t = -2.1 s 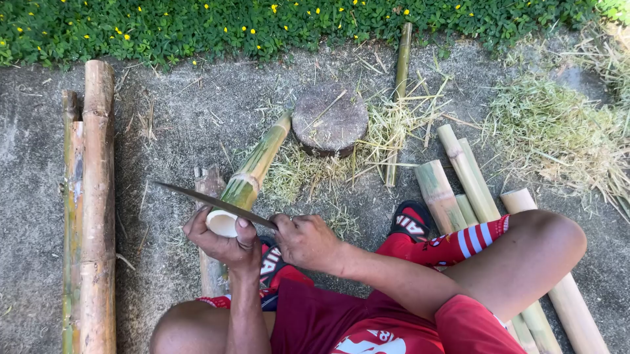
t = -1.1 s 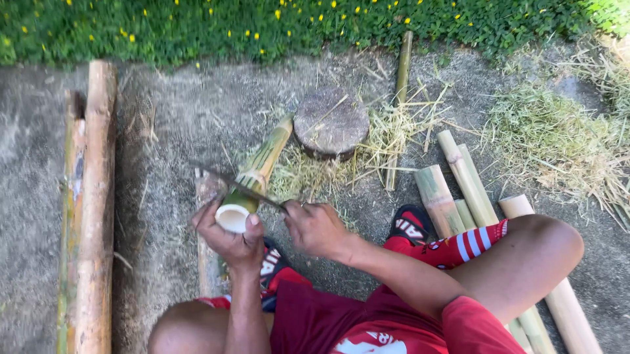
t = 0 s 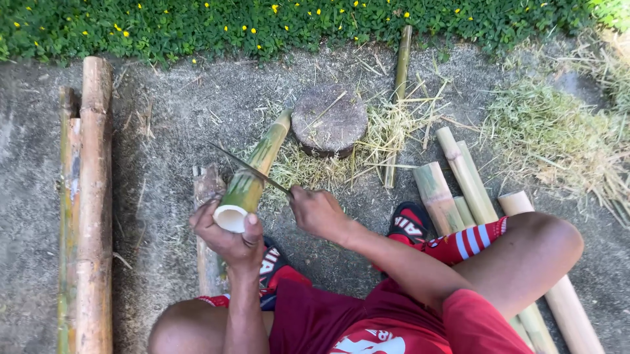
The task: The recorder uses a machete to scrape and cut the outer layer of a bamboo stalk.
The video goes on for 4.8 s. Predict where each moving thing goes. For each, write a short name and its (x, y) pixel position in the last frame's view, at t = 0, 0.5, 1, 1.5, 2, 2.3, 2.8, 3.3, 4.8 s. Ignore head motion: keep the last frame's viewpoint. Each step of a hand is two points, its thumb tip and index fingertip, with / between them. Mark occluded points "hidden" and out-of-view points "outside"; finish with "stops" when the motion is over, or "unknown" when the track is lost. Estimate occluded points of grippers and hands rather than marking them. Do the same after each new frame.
machete: (258, 174) (235, 186) (229, 198) (254, 177) (237, 196) (239, 187) (238, 185) (242, 179) (244, 175)
left hand: (253, 220)/(218, 207) (249, 214)/(215, 204) (243, 214)/(211, 207) (245, 212)/(211, 205) (243, 212)/(209, 206) (243, 211)/(207, 206) (237, 211)/(202, 204) (242, 212)/(209, 206) (237, 208)/(205, 208)
right hand: (292, 199)/(295, 200) (282, 216)/(284, 209) (277, 225)/(279, 218) (286, 207)/(286, 206) (282, 220)/(282, 209) (282, 216)/(282, 209) (282, 208)/(283, 204) (283, 208)/(285, 203) (281, 203)/(282, 203)

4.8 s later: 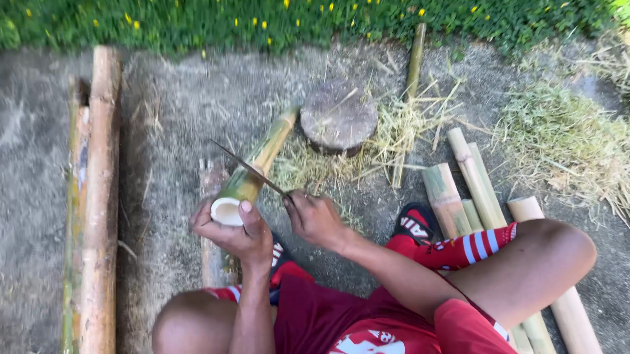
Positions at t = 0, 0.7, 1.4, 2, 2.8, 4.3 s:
left hand: (247, 206)/(214, 204) (246, 209)/(216, 207) (245, 208)/(212, 206) (246, 207)/(212, 202) (247, 218)/(213, 205) (239, 209)/(206, 200)

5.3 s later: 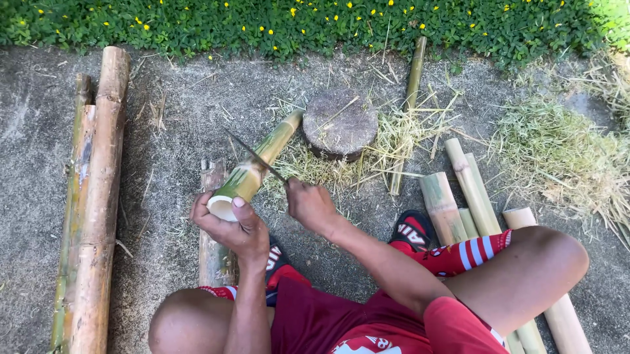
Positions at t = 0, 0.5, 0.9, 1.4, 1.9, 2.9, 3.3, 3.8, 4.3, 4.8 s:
machete: (262, 161) (275, 161) (292, 153) (319, 163) (235, 188) (268, 175) (277, 175) (285, 166) (269, 173) (261, 192)
partly peeled green bamboo stalk: (252, 168) (251, 170) (250, 167) (250, 167) (255, 169) (262, 173) (263, 174) (265, 171) (262, 173) (259, 169)
left hand: (236, 202)/(210, 195) (237, 201)/(210, 195) (236, 201)/(207, 196) (238, 201)/(208, 192) (251, 212)/(214, 197) (261, 212)/(226, 198) (261, 215)/(226, 200) (265, 215)/(231, 201) (263, 212)/(225, 200) (256, 207)/(221, 197)
right hand: (298, 186)/(293, 190) (304, 182)/(299, 190) (323, 182)/(316, 183) (327, 185)/(326, 185) (286, 221)/(276, 199) (306, 193)/(303, 195) (309, 205)/(306, 201) (320, 190)/(311, 191) (299, 193)/(302, 192) (293, 210)/(295, 210)

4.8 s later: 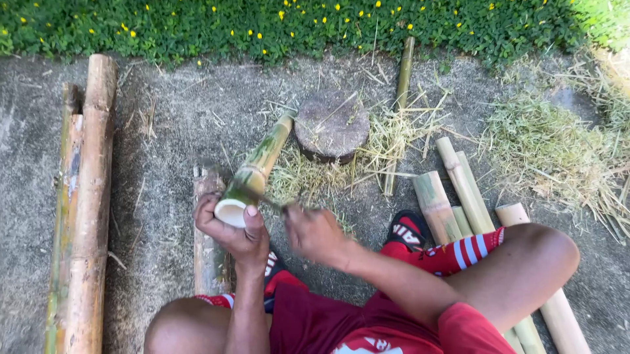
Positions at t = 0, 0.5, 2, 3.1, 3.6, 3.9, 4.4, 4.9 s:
machete: (256, 195) (255, 168) (315, 165) (255, 191) (250, 184) (265, 171) stops
left hand: (252, 210)/(217, 201) (246, 208)/(211, 199) (252, 209)/(210, 186) (258, 212)/(222, 190) (259, 212)/(223, 194) (253, 212)/(223, 195) (246, 212)/(219, 198) (244, 208)/(212, 194)
right hand: (289, 213)/(291, 213) (294, 199)/(295, 195) (329, 206)/(322, 199) (296, 220)/(295, 210) (295, 212)/(294, 210) (299, 204)/(298, 203) (293, 202)/(297, 199) (294, 199)/(295, 193)

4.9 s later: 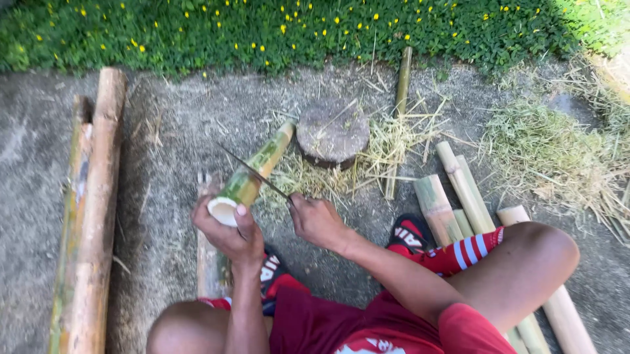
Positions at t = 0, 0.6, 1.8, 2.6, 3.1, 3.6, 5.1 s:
machete: (260, 176) (241, 192) (243, 190) (256, 180) (306, 173) (234, 198) (251, 197)
left hand: (242, 209)/(211, 197) (250, 210)/(218, 194) (242, 211)/(212, 200) (246, 207)/(209, 195) (242, 208)/(207, 194) (254, 215)/(221, 202) (256, 217)/(220, 202)
right hand: (293, 201)/(294, 195) (284, 217)/(286, 213) (291, 198)/(292, 196) (295, 212)/(291, 197) (316, 198)/(313, 200) (286, 229)/(287, 217) (295, 209)/(294, 206)

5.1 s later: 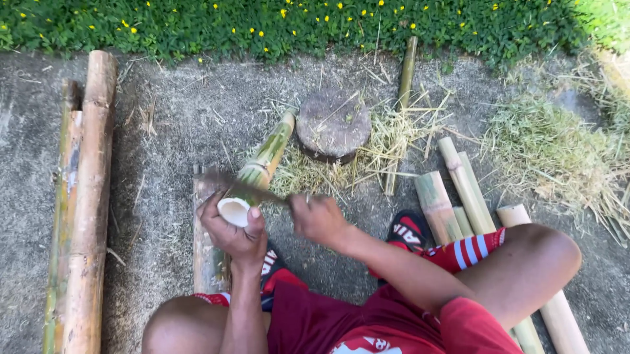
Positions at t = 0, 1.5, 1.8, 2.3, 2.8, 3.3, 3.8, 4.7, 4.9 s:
machete: (252, 191) (270, 153) (301, 152) (299, 172) (306, 163) (362, 164) (331, 154) (220, 198) (230, 195)
partly peeled green bamboo stalk: (258, 169) (256, 165) (258, 165) (234, 196) (219, 195) (216, 192) (217, 174) (248, 188) (244, 187)
left hand: (258, 212)/(221, 196) (251, 204)/(216, 191) (255, 202)/(217, 188) (201, 248)/(151, 235) (122, 256)/(57, 240) (124, 239)/(67, 235) (165, 205)/(122, 201) (233, 233)/(208, 213) (220, 228)/(196, 214)
right hand: (296, 205)/(295, 201) (309, 180)/(304, 172) (314, 178)/(313, 174) (319, 202)/(315, 197) (325, 211)/(322, 211) (368, 193)/(367, 191) (337, 210)/(337, 188) (281, 234)/(282, 227) (285, 232)/(287, 227)

